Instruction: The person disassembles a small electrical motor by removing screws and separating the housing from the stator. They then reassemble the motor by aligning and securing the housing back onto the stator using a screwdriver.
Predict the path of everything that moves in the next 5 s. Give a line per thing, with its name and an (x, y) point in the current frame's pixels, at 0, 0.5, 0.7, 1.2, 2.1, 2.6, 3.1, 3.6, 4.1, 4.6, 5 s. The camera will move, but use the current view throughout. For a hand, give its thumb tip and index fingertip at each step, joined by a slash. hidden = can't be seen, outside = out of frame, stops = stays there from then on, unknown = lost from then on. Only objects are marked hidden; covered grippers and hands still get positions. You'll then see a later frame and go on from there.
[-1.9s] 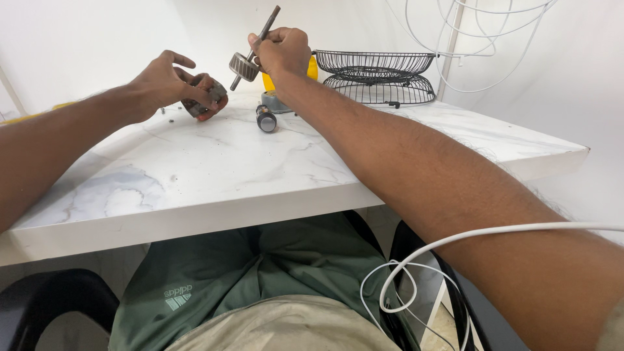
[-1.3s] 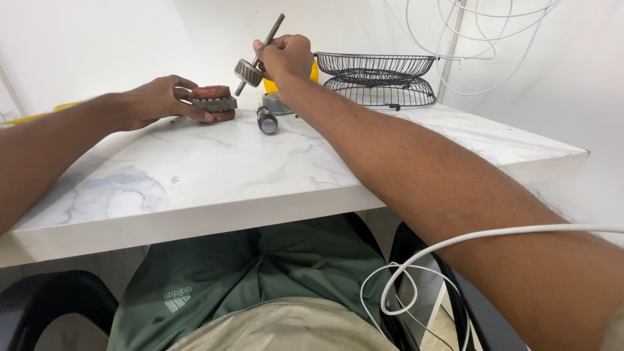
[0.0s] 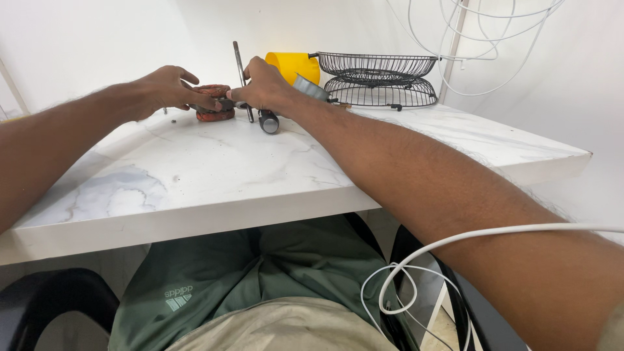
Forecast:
copper-wound motor stator: (215, 103) (190, 74) (189, 68) (185, 65) (205, 72) (207, 70) (208, 68) (213, 84) (219, 98) (225, 95) (225, 96)
rotor with steel shaft: (245, 96) (249, 85) (243, 84) (240, 91) (234, 82) (235, 75) (230, 68) (231, 85) (220, 98) stops
left hand: (215, 113)/(192, 86) (178, 57)/(163, 79) (173, 48)/(169, 85) (172, 48)/(169, 72) (201, 55)/(205, 65) (205, 63)/(214, 60) (204, 62)/(213, 63) (209, 85)/(210, 84) (213, 103)/(211, 85) (220, 109)/(228, 79) (217, 109)/(225, 81)
right hand: (229, 95)/(249, 76) (234, 70)/(251, 81) (229, 71)/(243, 84) (221, 84)/(240, 93) (248, 87)/(245, 77) (251, 71)/(248, 72) (242, 68)/(241, 71) (239, 83)/(238, 80) (234, 87)/(232, 83) (245, 94)/(237, 91) (244, 96)/(234, 88)

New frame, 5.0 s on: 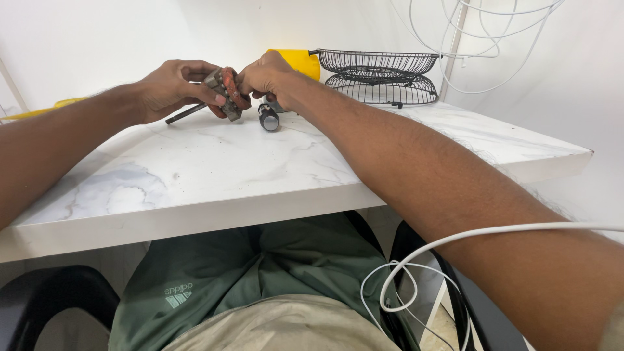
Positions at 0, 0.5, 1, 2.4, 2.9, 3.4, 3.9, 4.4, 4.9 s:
copper-wound motor stator: (226, 94) (220, 71) (222, 46) (256, 61) (251, 66) (249, 67) (253, 64) (247, 69) (251, 63)
rotor with steel shaft: (224, 95) (212, 80) (219, 60) (251, 68) (248, 71) (245, 72) (248, 68) (243, 74) (247, 67)
left hand: (218, 107)/(226, 79) (214, 74)/(218, 65) (213, 39)/(222, 52) (241, 72)/(243, 85) (241, 77)/(243, 88) (240, 75)/(241, 84) (240, 77)/(242, 82) (239, 81)/(241, 87) (251, 79)/(233, 85)
right hand: (246, 94)/(236, 86) (245, 45)/(252, 62) (219, 48)/(239, 64) (264, 33)/(259, 76) (256, 39)/(256, 77) (254, 38)/(248, 72) (262, 39)/(251, 71) (252, 40)/(247, 77) (262, 38)/(250, 69)

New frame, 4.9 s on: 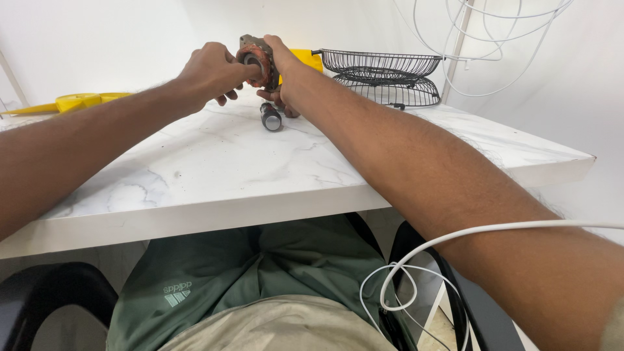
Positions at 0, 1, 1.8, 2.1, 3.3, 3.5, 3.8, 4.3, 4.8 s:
copper-wound motor stator: (256, 62) (250, 59) (231, 95) (226, 98) stops
rotor with steel shaft: (253, 66) hidden (214, 99) (212, 100) stops
black and red screwdriver: (271, 118) (271, 118) (271, 118) (284, 118) stops
gray metal motor housing half: hidden hidden hidden hidden (280, 101) (280, 101) (282, 104) (280, 57) (271, 63)
left hand: (257, 79)/(238, 84) (267, 81)/(230, 60) (224, 99)/(215, 85) (215, 100)/(211, 80) (210, 72)/(222, 71) (215, 84)/(224, 70) (208, 101)/(220, 71) (214, 101)/(216, 71) (214, 103)/(218, 76)
right hand: (269, 37)/(255, 69) (257, 44)/(256, 84) (256, 87)/(269, 97) (264, 115)/(276, 105) (282, 111)/(281, 94) (281, 109)/(283, 92) (273, 108)/(284, 96) (281, 31)/(276, 56) (289, 38)/(263, 61)

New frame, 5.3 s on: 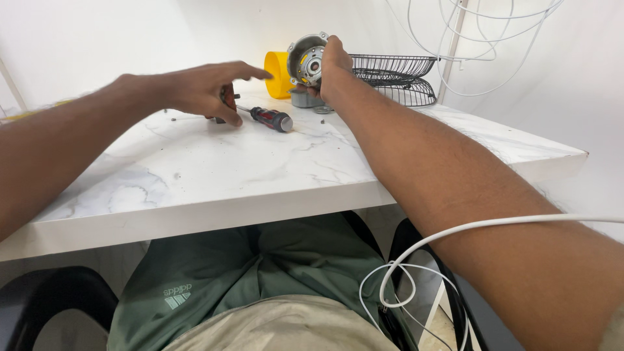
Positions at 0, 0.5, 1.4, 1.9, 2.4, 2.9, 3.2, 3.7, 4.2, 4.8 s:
black and red screwdriver: (271, 119) (256, 121) stops
gray metal motor housing half: (310, 61) (295, 67) (219, 66) (163, 61) (156, 77) (153, 76) (155, 55) (185, 55) (187, 57) (222, 57)
silver bearing retainer ring: hidden hidden hidden hidden hidden hidden (250, 74) (242, 77) (227, 79) (255, 53)
left hand: (233, 125)/(256, 79) (250, 102)/(252, 110) (206, 44)/(198, 48) (145, 48)/(151, 56) (133, 66)/(149, 76) (126, 60)/(147, 77) (133, 24)/(167, 34) (167, 20)/(176, 36) (164, 20)/(173, 52) (224, 71)/(205, 32)
right hand: (331, 40)/(314, 58) (315, 46)/(301, 60) (301, 98)/(314, 89) (303, 94)/(305, 81) (296, 113)/(301, 99) (282, 90)/(280, 82) (251, 78)/(249, 61) (248, 73)/(242, 63) (219, 83)/(213, 68) (252, 66)/(246, 53)

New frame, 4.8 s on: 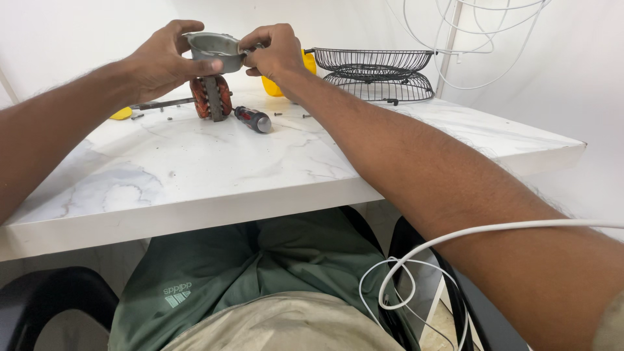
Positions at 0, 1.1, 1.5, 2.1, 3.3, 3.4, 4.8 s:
gray metal motor housing half: (215, 53) (223, 57) (222, 57) (223, 59) (232, 52) (234, 54) (241, 76)
silver bearing retainer ring: (250, 48) (230, 60) hidden hidden (232, 59) (235, 60) (245, 84)
left hand: (218, 67)/(198, 27) (246, 93)/(212, 39) (247, 96)/(215, 26) (247, 100)/(216, 28) (242, 87)/(220, 29) (242, 88)/(220, 29) (248, 109)/(234, 60)
right hand: (246, 61)/(241, 48) (231, 68)/(236, 55) (225, 66)/(234, 55) (225, 67)/(228, 58) (261, 32)/(237, 47) (262, 32)/(241, 47) (242, 71)/(256, 66)

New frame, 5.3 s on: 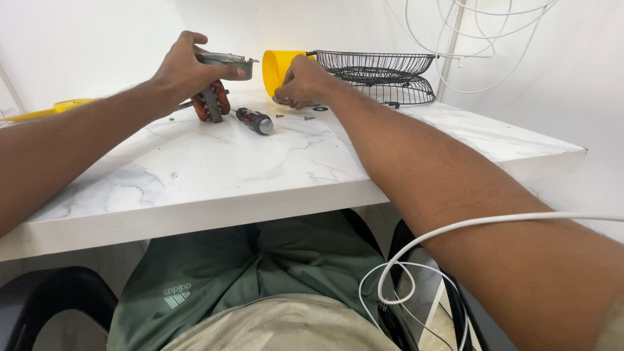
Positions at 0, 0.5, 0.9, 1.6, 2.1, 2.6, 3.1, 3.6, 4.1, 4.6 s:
gray metal motor housing half: (226, 66) (229, 65) (232, 68) (247, 87) (256, 99) (252, 100) stops
silver bearing retainer ring: (282, 99) (281, 108) (281, 108) (281, 108) (281, 108) (280, 108) (265, 74) (253, 76) (247, 71) (245, 67)
black washer: (320, 108) (320, 108) (320, 108) (317, 108) (316, 104) (315, 104) (294, 67) (255, 77) stops
left hand: (240, 80)/(201, 43) (237, 88)/(206, 39) (240, 94)/(212, 40) (257, 112)/(233, 68) (263, 97)/(258, 81) (269, 108)/(292, 105) (255, 68)/(261, 67) (242, 68)/(249, 76) (251, 72)/(250, 72) (246, 74)/(245, 70)
right hand: (280, 93)/(287, 91) (320, 100)/(324, 79) (319, 106)/(322, 87) (315, 109)/(322, 105) (319, 93)/(320, 89) (319, 90)/(320, 86) (298, 62)/(299, 60) (258, 68)/(260, 70) (256, 73)/(258, 66) (254, 70)/(254, 66)

